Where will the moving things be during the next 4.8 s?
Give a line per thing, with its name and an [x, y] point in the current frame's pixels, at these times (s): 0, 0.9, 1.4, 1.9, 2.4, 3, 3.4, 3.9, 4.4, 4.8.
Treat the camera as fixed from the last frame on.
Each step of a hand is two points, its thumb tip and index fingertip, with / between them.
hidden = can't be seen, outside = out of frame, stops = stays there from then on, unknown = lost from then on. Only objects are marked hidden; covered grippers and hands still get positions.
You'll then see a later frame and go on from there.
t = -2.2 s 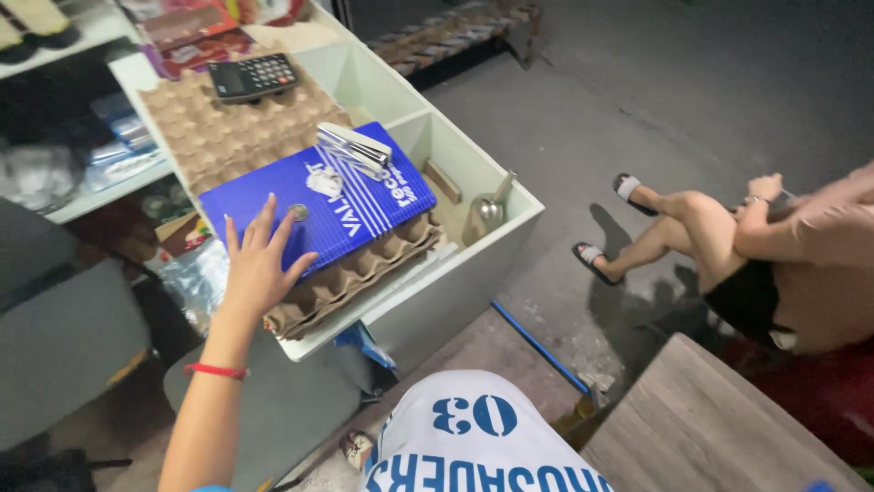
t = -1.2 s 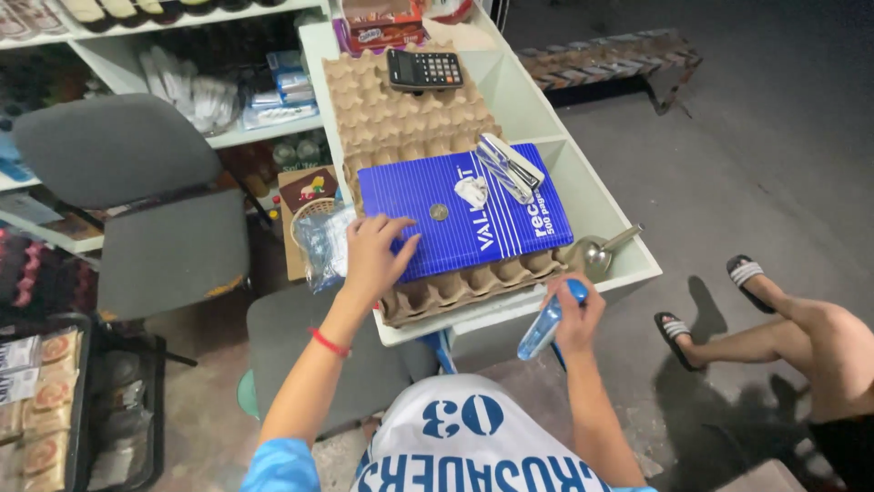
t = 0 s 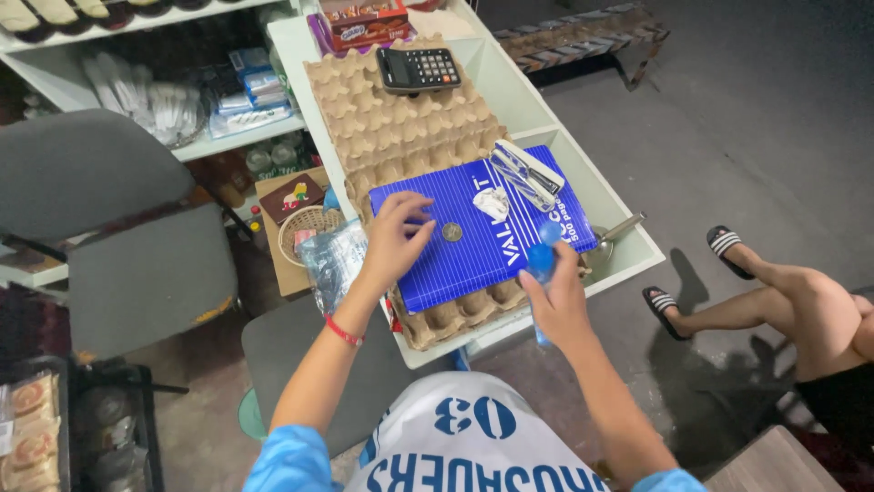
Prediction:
blue spray bottle: [542, 280] [486, 210] [711, 424] hidden hidden hidden hidden hidden hidden hidden
white stapler: [527, 174] [527, 174] [527, 174] [527, 174] [527, 174] [527, 174] [518, 173] [540, 165] [508, 218] [498, 232]
left hand: [431, 223]/[433, 200] [429, 239]/[427, 222] [428, 238]/[427, 222] [429, 247]/[431, 230] [435, 252]/[439, 210] [455, 253]/[440, 228] [451, 250]/[446, 234] [446, 247]/[441, 224] [446, 243]/[441, 225] [455, 250]/[435, 238]
right hand: [518, 273]/[546, 240] [472, 228]/[493, 189] [751, 395]/[777, 396] unknown

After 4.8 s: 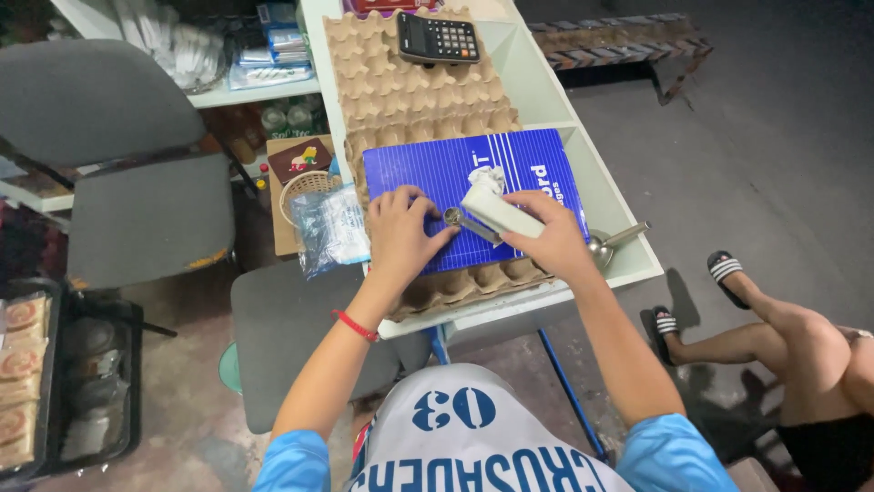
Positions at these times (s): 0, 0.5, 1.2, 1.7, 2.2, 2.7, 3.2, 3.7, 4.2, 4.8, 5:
white stapler: [498, 219] [487, 216] [494, 207] [492, 212] [492, 210] [488, 209] [485, 215] [487, 208] [491, 210] [491, 212] [481, 206]
right hand: [503, 242]/[505, 201] [497, 232]/[487, 202] [507, 222]/[494, 191] [502, 231]/[493, 197] [504, 223]/[492, 191] [498, 226]/[488, 195] [498, 231]/[486, 201] [496, 224]/[491, 192] [498, 226]/[494, 197] [498, 227]/[496, 198] [488, 222]/[486, 193]

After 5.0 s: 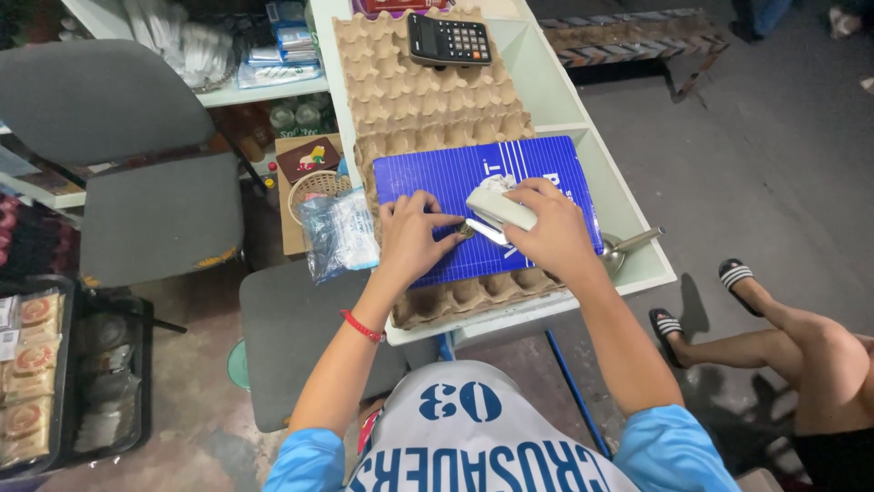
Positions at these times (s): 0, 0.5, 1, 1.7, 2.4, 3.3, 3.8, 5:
white stapler: [500, 213] [507, 213] [506, 216] [517, 222] [534, 230] [501, 222] stops
left hand: [457, 240]/[457, 224] [457, 239]/[458, 223] [458, 238]/[457, 223] [455, 237]/[455, 222] [475, 238]/[448, 216] [460, 236]/[458, 218] stops
right hand: [507, 231]/[504, 200] [514, 230]/[511, 199] [513, 231]/[513, 203] [525, 240]/[522, 206] [537, 250]/[542, 217] [511, 241]/[504, 209] [515, 236]/[509, 209] [515, 231]/[509, 203]

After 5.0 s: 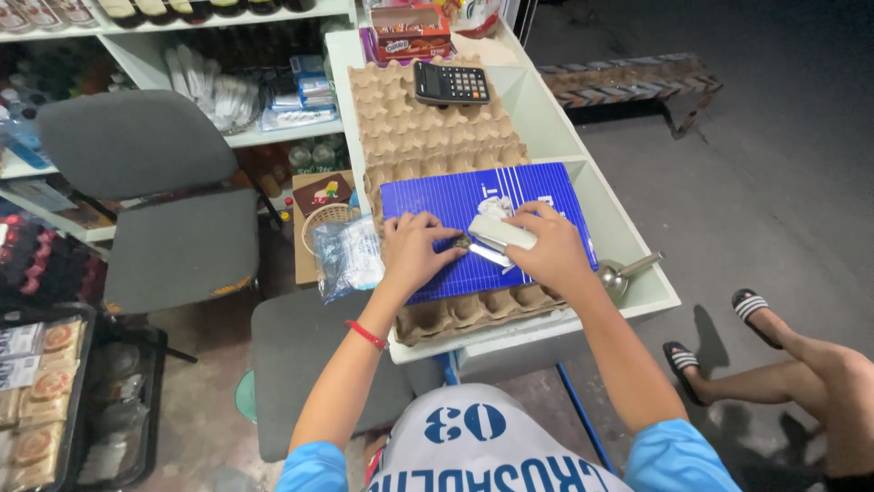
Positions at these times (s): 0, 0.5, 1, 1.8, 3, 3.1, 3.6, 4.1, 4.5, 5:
white stapler: [501, 238] [499, 229] [492, 225] [492, 230] [527, 218] [523, 223] [495, 234] [488, 230] [493, 238] [488, 233]
left hand: [460, 253]/[457, 235] [462, 253]/[459, 236] [461, 251]/[455, 236] [457, 254]/[455, 241] [473, 249]/[451, 234] [470, 251]/[454, 231] [462, 308]/[464, 249] stops
right hand: [511, 248]/[506, 223] [509, 238]/[504, 214] [508, 229]/[490, 209] [508, 236]/[491, 213] [529, 234]/[526, 196] [527, 243]/[519, 208] [501, 246]/[489, 220] [497, 245]/[484, 217] [500, 252]/[486, 226] [496, 245]/[482, 220]

